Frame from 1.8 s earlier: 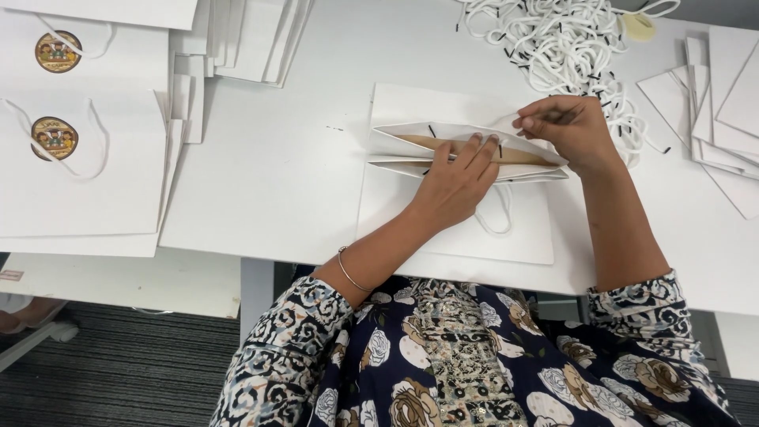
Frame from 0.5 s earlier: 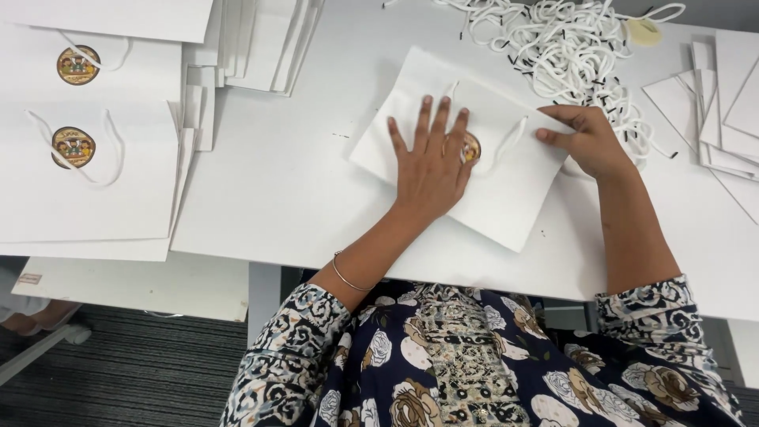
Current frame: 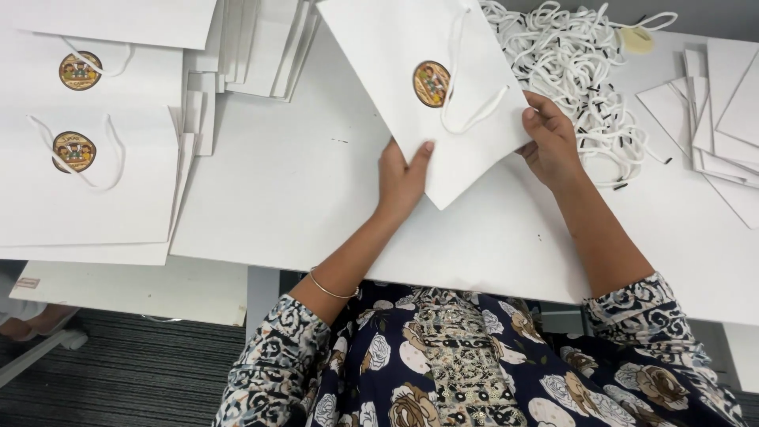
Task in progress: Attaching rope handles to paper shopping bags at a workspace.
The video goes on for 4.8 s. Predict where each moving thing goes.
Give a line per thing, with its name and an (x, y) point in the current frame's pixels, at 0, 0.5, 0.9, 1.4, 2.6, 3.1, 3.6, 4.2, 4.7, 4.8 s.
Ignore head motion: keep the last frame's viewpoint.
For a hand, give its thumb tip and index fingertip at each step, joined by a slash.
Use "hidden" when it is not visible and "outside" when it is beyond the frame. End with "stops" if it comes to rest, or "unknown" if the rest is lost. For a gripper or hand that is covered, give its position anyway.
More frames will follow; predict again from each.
white paper bag with round logo: (429, 89) outside outside (74, 9) stops
white paper bag with round logo: (742, 104) (742, 104) (742, 104) (742, 104) outside outside (750, 72) (465, 188) (454, 195) (454, 193)
white rope handle with black tips: hidden hidden hidden hidden hidden hidden hidden hidden (542, 65) (555, 48)
left hand: (428, 141)/(423, 136) outside (202, 23)/(124, 28) (404, 82)/(368, 25) (505, 188)/(500, 149) (505, 187)/(501, 149) (512, 193)/(521, 155) (447, 206)/(420, 134) (447, 227)/(412, 127) (448, 222)/(412, 127)
right hand: (528, 110)/(518, 95) (526, 119)/(511, 112) (519, 127)/(508, 118) (505, 133)/(500, 121) (701, 132)/(739, 167) outside outside (500, 142)/(498, 128) (538, 72)/(536, 64) (545, 53)/(543, 42)

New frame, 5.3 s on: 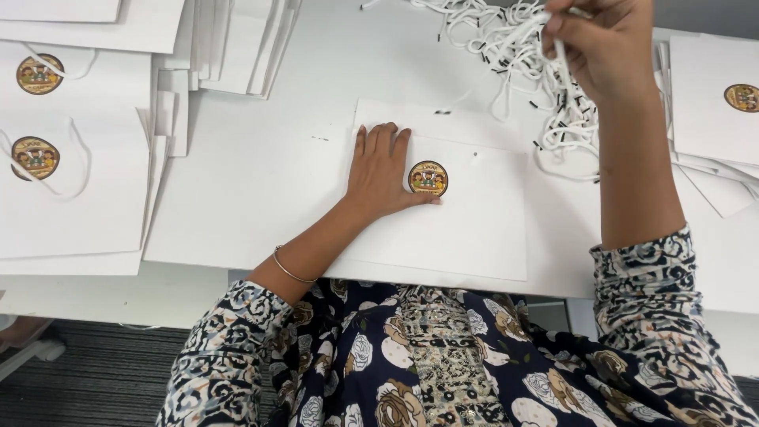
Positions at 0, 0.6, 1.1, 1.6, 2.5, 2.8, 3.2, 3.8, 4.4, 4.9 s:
white rope handle with black tips: (560, 59) (456, 175) (487, 147) (432, 165) (436, 176) (422, 155) (425, 155) (423, 149) (421, 152) (438, 157)
left hand: (438, 207)/(403, 132) (444, 200)/(407, 126) (379, 151)/(388, 131) (392, 148)/(399, 136) (393, 153)/(397, 148) (393, 155)/(396, 150) (392, 157)/(394, 153) (393, 156)/(393, 154) (399, 162)/(397, 153) (405, 167)/(405, 152)
right hand: (552, 16)/(555, 15) (445, 192)/(440, 178) (428, 184)/(430, 177) (422, 140)/(419, 133) (416, 156)/(422, 159) (417, 155)/(426, 153) (422, 154)/(426, 148) (408, 155)/(423, 136) (409, 160)/(414, 145) (415, 167)/(418, 154)

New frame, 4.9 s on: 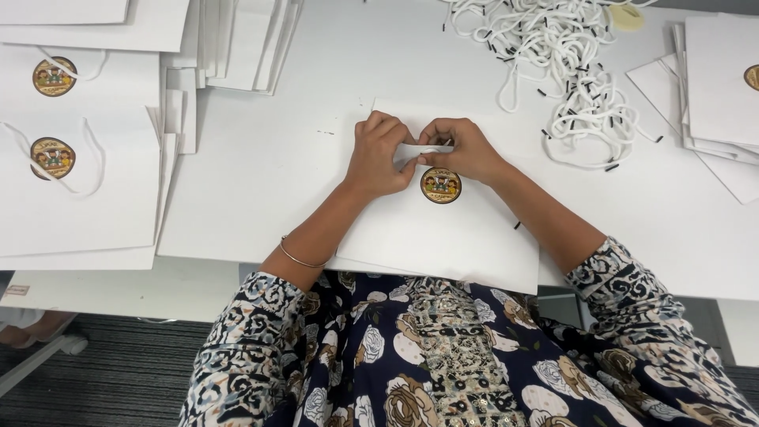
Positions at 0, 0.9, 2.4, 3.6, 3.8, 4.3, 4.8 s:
white paper bag with round logo: (441, 196) (446, 192) (447, 191) (443, 177) stops
white rope handle with black tips: (444, 152) (441, 180) (469, 132) (470, 204) (469, 203) (472, 188) (472, 191)
left hand: (411, 163)/(410, 148) (421, 157)/(407, 149) (431, 152)/(424, 145) (470, 211)/(440, 128) (471, 209)/(441, 127) (476, 201)/(444, 126) (475, 201)/(447, 128)
right hand: (420, 162)/(424, 150) (429, 120)/(426, 126) (512, 92)/(518, 116) (456, 181)/(461, 168) (458, 180)/(460, 172) (491, 139)/(487, 131) (481, 143)/(483, 136)

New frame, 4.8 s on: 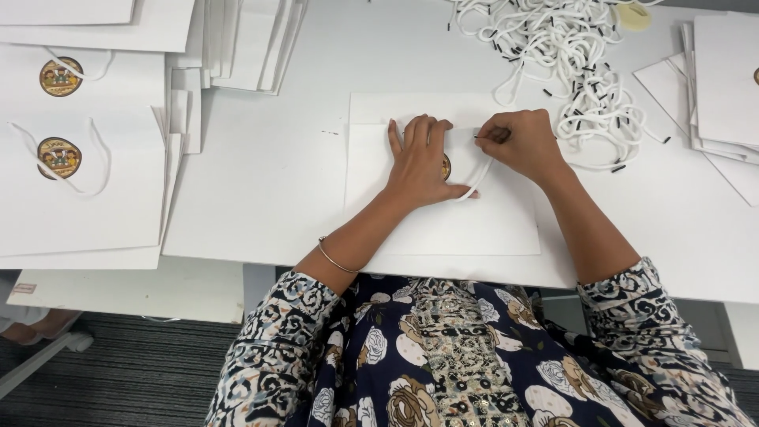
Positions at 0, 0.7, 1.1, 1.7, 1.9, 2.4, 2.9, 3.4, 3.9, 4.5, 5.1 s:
white rope handle with black tips: (472, 190) (471, 190) (471, 188) (470, 191) (470, 190) (471, 190) (469, 194) (465, 189) (458, 175) (454, 180) (461, 207)
left hand: (475, 199)/(447, 126) (476, 200)/(445, 127) (475, 199)/(445, 127) (477, 199)/(447, 129) (476, 198)/(449, 132) (474, 192)/(452, 139) (471, 192)/(452, 139) (471, 182)/(455, 142) (447, 156)/(454, 142) (439, 151)/(452, 142) (440, 150)/(452, 139)
right hand: (481, 142)/(483, 135) (480, 141)/(482, 132) (479, 145)/(474, 139) (481, 137)/(485, 120) (482, 137)/(483, 118) (482, 143)/(476, 133) (477, 144)/(474, 132) (473, 128)/(477, 126) (480, 131)/(481, 117) (494, 111)/(508, 111) (476, 169)/(484, 172)

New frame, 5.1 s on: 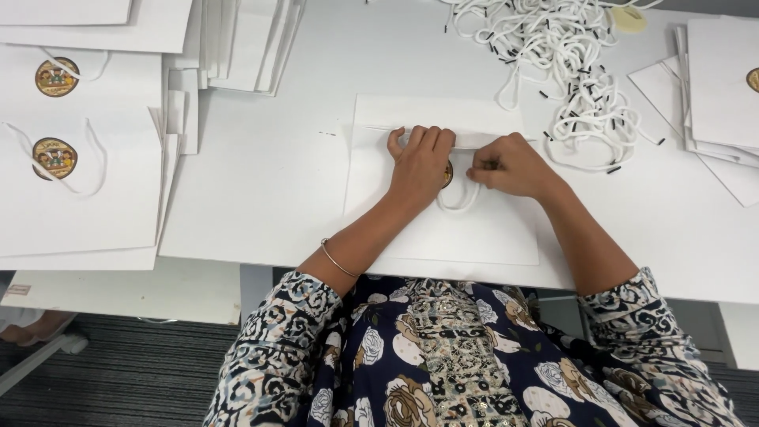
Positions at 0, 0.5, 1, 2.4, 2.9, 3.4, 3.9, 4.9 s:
white rope handle with black tips: hidden hidden (554, 131) (553, 111) (449, 116) (418, 120) stops
left hand: (437, 153)/(450, 143) (462, 168)/(439, 138) (462, 171)/(446, 134) (451, 165)/(455, 154) (450, 170)/(450, 165) stops
right hand: (474, 172)/(481, 175) (492, 140)/(501, 158) (546, 143)/(553, 139) (530, 103)/(524, 96) (431, 124)/(425, 122) (413, 131)/(401, 135) (414, 137)/(402, 135) (403, 137)/(402, 136)

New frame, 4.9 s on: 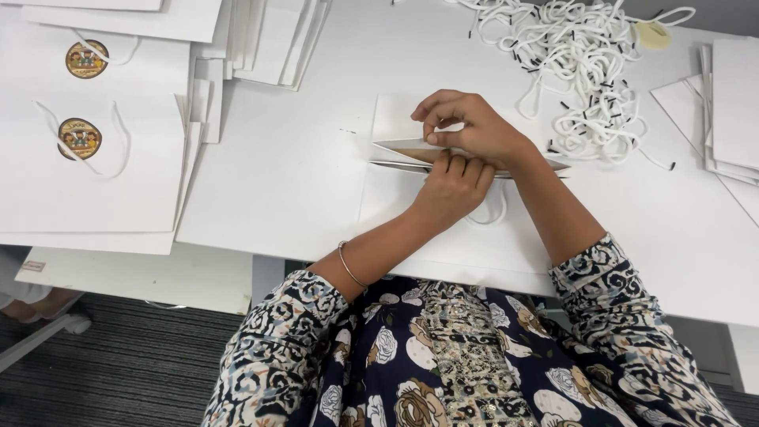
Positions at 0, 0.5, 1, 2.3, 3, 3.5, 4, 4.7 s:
white rope handle with black tips: (451, 127) (443, 124) (492, 110) (494, 128) (497, 119) (500, 124) (499, 127) (497, 141)
right hand: (430, 139)/(429, 138) (441, 108)/(435, 92) (509, 76)/(510, 81) (507, 123)/(510, 130) (505, 133)/(506, 118) (510, 147)/(507, 130) (504, 145)/(502, 131) (524, 158)/(511, 147)

